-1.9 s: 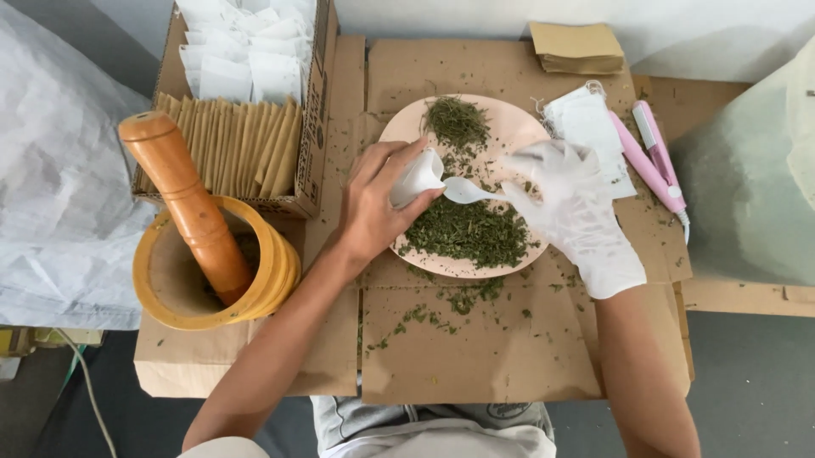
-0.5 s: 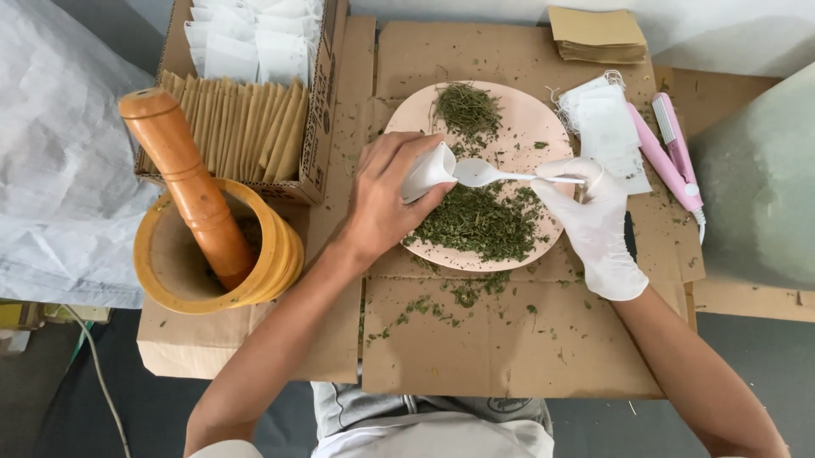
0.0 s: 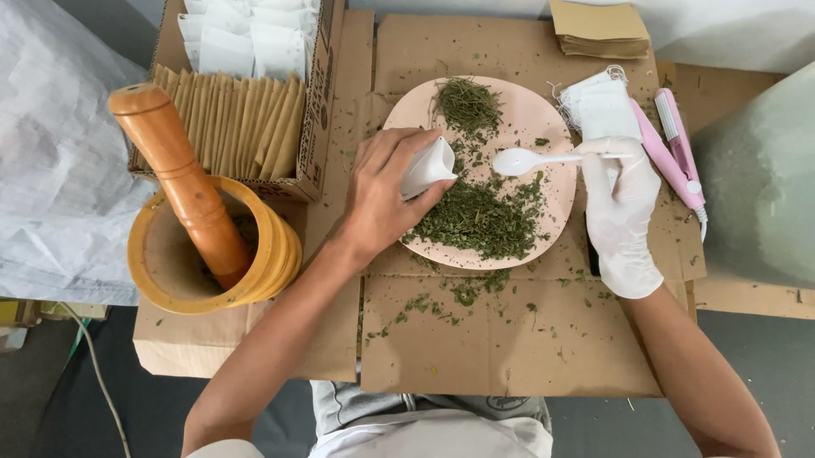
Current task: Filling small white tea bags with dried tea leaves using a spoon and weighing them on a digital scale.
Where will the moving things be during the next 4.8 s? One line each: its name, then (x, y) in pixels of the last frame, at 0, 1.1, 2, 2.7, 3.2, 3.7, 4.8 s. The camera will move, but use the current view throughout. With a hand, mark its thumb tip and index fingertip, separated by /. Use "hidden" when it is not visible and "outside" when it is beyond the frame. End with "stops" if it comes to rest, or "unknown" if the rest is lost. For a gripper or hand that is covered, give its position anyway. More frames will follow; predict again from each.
small white tea bag: (429, 168) (439, 179) (450, 187) (415, 154) (420, 157) (426, 163) (459, 190)
white plastic spoon: (550, 159) (557, 162) (508, 206) (503, 200) (527, 171) (518, 186) (527, 199)
left hand: (445, 182)/(437, 134) (454, 198)/(448, 149) (464, 204)/(461, 159) (434, 169)/(413, 118) (442, 177)/(421, 123) (445, 186)/(431, 130) (465, 209)/(469, 167)
right hand: (594, 152)/(585, 150) (601, 160)/(593, 161) (526, 224)/(520, 225) (537, 194)/(523, 192) (564, 171)/(552, 164) (554, 181)/(543, 176) (547, 197)/(542, 198)

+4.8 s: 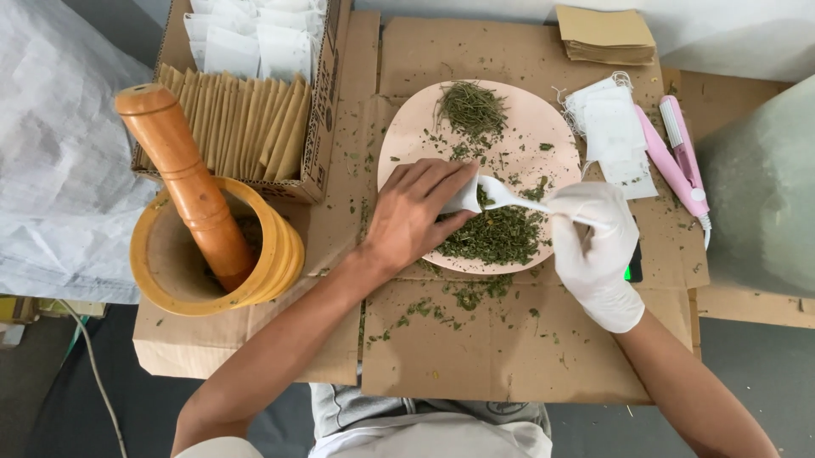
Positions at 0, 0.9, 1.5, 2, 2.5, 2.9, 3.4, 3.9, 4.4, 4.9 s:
small white tea bag: (463, 195) (420, 156) (423, 158) (424, 159) (442, 180) (446, 184) (420, 165) (491, 179) (513, 173) (506, 181)
white plastic spoon: (532, 205) (504, 212) (506, 202) (502, 203) (560, 175) (522, 194) (506, 186) (504, 218) stops
left hand: (469, 213)/(474, 171) (440, 172)/(421, 124) (445, 178)/(422, 127) (447, 178)/(423, 125) (463, 203)/(448, 146) (466, 205)/(455, 150) (413, 155)/(433, 136) (480, 161)/(528, 144) (511, 202)/(508, 187) (507, 208)/(498, 201)
right hand: (553, 203)/(547, 204) (532, 210)/(525, 204) (533, 201)/(523, 197) (529, 206)/(517, 199) (600, 179)/(590, 172) (550, 207)/(536, 207) (527, 201)/(526, 180) (512, 193)/(512, 181) (524, 192)/(536, 193) (527, 191)/(534, 193)

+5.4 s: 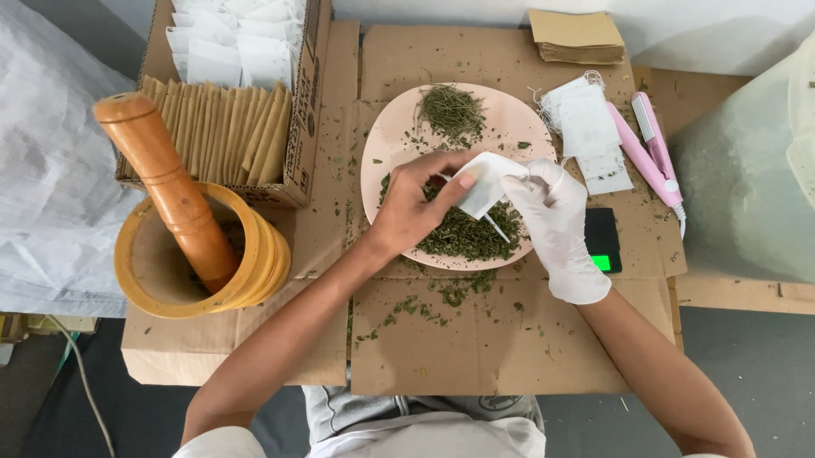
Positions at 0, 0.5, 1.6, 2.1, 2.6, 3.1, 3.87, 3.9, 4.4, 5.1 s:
small white tea bag: (486, 183) (474, 177) (425, 157) (398, 152) (404, 158) (416, 168) (415, 172) (414, 172) (414, 170) (417, 178)
white plastic spoon: (483, 212) hidden (462, 192) (484, 161) (458, 189) (508, 148) (491, 158) (490, 158) (495, 152) (450, 183)
left hand: (472, 175)/(482, 154) (475, 200)/(469, 149) (436, 172)/(426, 127) (415, 166)/(397, 126) (421, 173)/(405, 130) (430, 186)/(421, 141) (435, 186)/(418, 144) (435, 186)/(418, 143) (435, 185)/(416, 141) (408, 158)/(436, 150)
right hand: (506, 182)/(519, 193) (484, 199)/(505, 201) (460, 197)/(479, 192) (497, 155)/(499, 160) (465, 184)/(466, 185) (521, 147)/(517, 143) (511, 153)/(505, 162) (511, 153)/(504, 163) (507, 154)/(511, 157) (449, 197)/(451, 178)

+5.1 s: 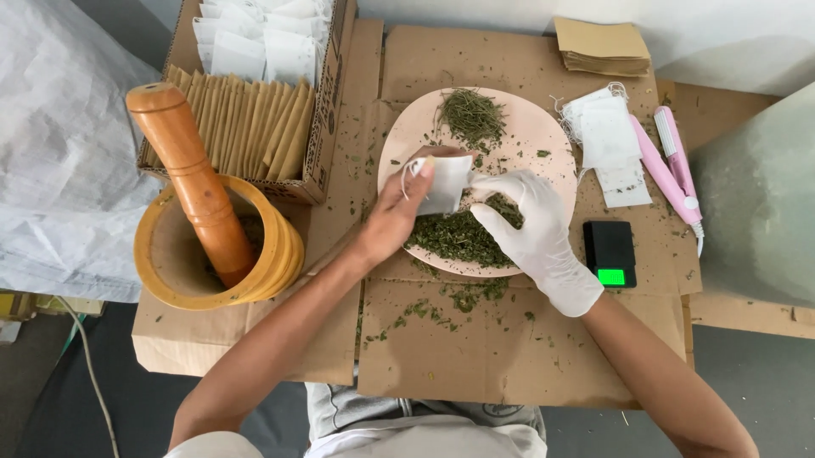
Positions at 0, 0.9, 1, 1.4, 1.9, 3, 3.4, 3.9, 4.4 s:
small white tea bag: (441, 183) (469, 185) (470, 188) (468, 195) (459, 186) (425, 170) (429, 182) (434, 197) (431, 183)
white plastic spoon: (472, 190) hidden hidden hidden hidden (505, 172) (485, 199) (489, 198) (514, 177)
left hand: (434, 163)/(460, 156) (469, 215)/(475, 197) (472, 214)/(476, 199) (470, 197)/(479, 186) (454, 185)/(458, 189) (435, 179)/(428, 167) (433, 204)/(436, 165) (439, 227)/(447, 172) (436, 203)/(441, 162)
right hand: (471, 204)/(474, 185) (493, 196)/(504, 191) (491, 196)/(503, 191) (487, 201)/(498, 196) (490, 188)/(499, 171) (520, 173)/(509, 174) (493, 191)/(491, 198) (492, 190)/(493, 195) (519, 176)/(516, 179)

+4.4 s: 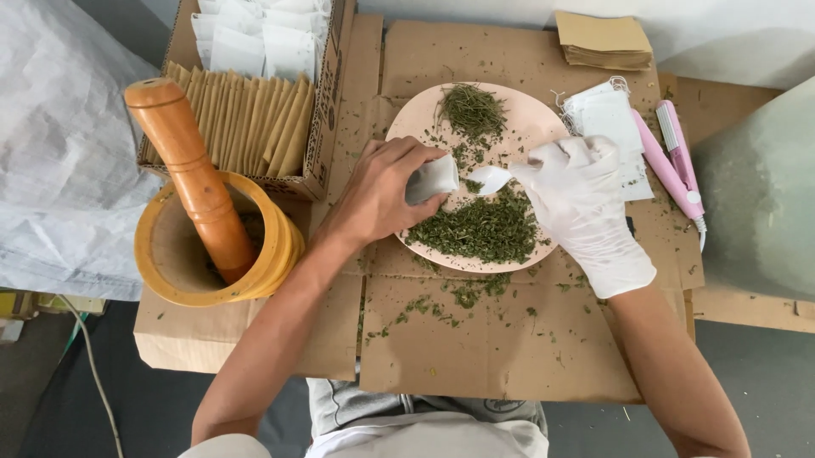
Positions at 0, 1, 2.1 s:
white plastic spoon: (516, 173) (524, 158) (496, 174)
left hand: (437, 199)/(443, 158) (446, 191)/(446, 145) (447, 184)/(436, 142)
right hand: (521, 171)/(518, 175) (546, 151)/(528, 156) (529, 175)/(510, 163)

